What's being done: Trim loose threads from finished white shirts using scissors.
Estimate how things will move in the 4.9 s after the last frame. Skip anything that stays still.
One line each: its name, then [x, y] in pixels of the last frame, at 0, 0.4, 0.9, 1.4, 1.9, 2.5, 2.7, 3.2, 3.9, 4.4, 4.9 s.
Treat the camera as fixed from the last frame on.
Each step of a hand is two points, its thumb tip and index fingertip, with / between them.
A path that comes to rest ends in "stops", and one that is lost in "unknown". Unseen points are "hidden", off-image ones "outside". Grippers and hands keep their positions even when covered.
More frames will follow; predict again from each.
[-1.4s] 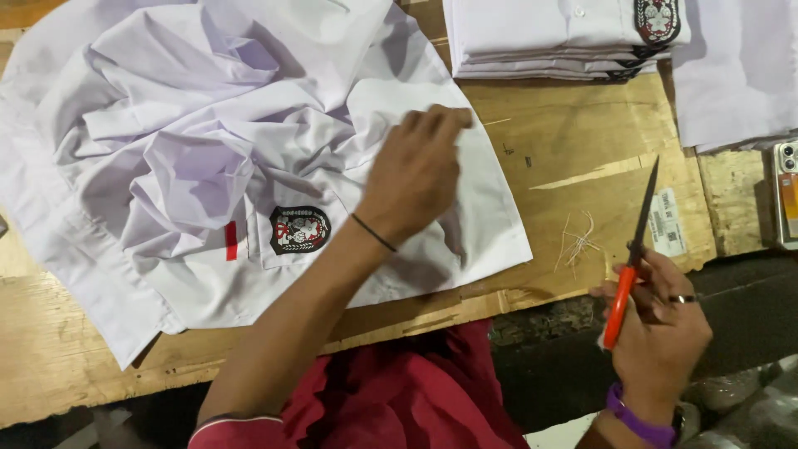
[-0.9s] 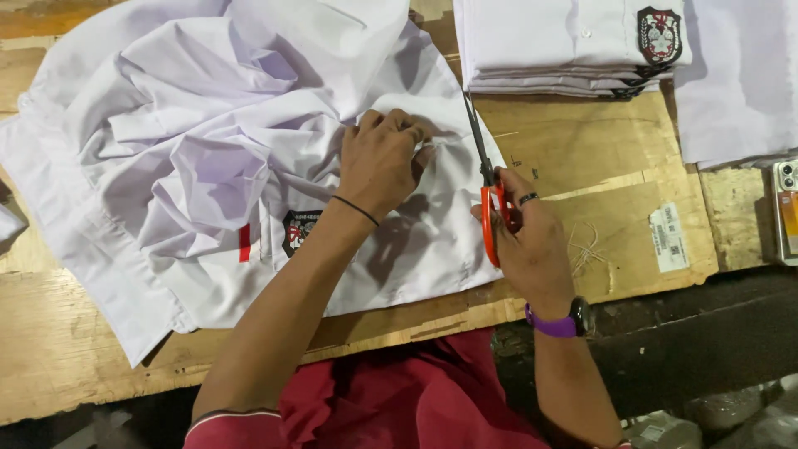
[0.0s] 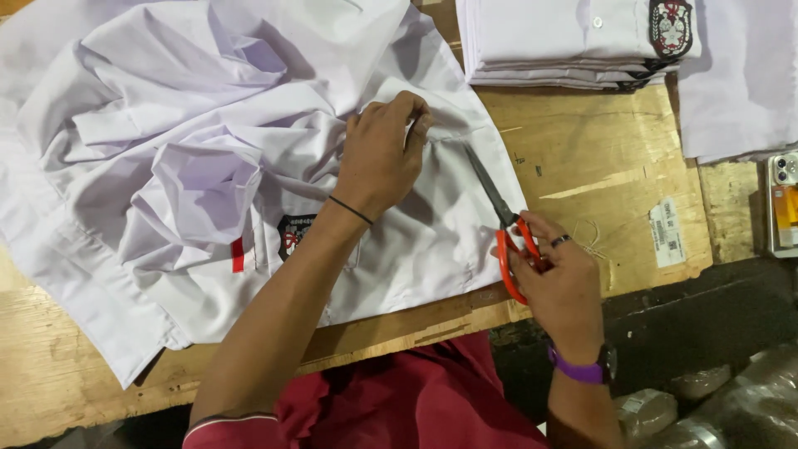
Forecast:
red-handled scissors: [506, 222] [711, 293] [646, 274] [506, 211] [502, 224] [521, 256] [523, 254] [479, 210] [471, 203] [473, 203] [607, 273]
crumpled white shirt with badge: [253, 178] [271, 169] [276, 166] [260, 166] [261, 171] [267, 167] [269, 166] [267, 168] [270, 170] [272, 169] [281, 167]
left hand: [425, 124]/[425, 123] [576, 221]/[589, 224] [422, 157]/[460, 125] [431, 139]/[429, 136] [432, 141]/[430, 140] [424, 131]/[422, 128] [422, 129]/[422, 128] [428, 129]/[430, 130] [431, 132]/[431, 134] [433, 133]/[434, 134] [536, 206]/[537, 198]
right hand: [515, 254]/[526, 216] [679, 312]/[713, 293] [621, 294]/[652, 272] [508, 244]/[528, 205] [505, 253]/[523, 218] [511, 285]/[535, 255] [519, 288]/[538, 254] [479, 236]/[494, 201] [471, 227]/[490, 195] [474, 227]/[489, 195] [591, 300]/[612, 270]

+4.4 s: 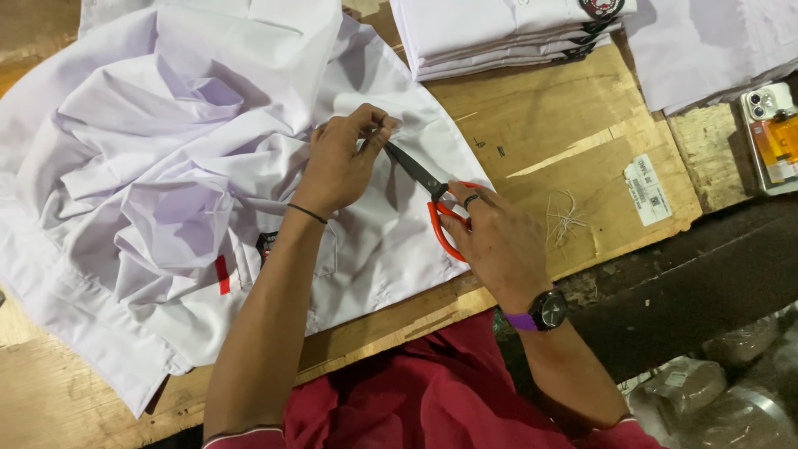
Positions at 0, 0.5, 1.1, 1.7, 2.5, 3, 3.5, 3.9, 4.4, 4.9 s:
red-handled scissors: [438, 192] [583, 240] [623, 246] [517, 222] [671, 242] [591, 239] [548, 246] [624, 244] [588, 248] [635, 257]
left hand: [387, 132]/[389, 133] [498, 185]/[498, 176] [491, 237]/[512, 187] [438, 183]/[438, 162] [588, 253]/[634, 232] [430, 147]/[441, 124] [443, 132]/[441, 131] [563, 231]/[597, 220] [446, 144]/[441, 136] [557, 222]/[574, 221]
right hand: [441, 215]/[453, 182] [572, 269]/[587, 236] [604, 276]/[630, 249] [529, 263]/[530, 221] [643, 276]/[675, 251] [578, 273]/[597, 239] [536, 281]/[557, 244] [608, 275]/[633, 247] [576, 280]/[597, 249] [610, 286]/[636, 255]

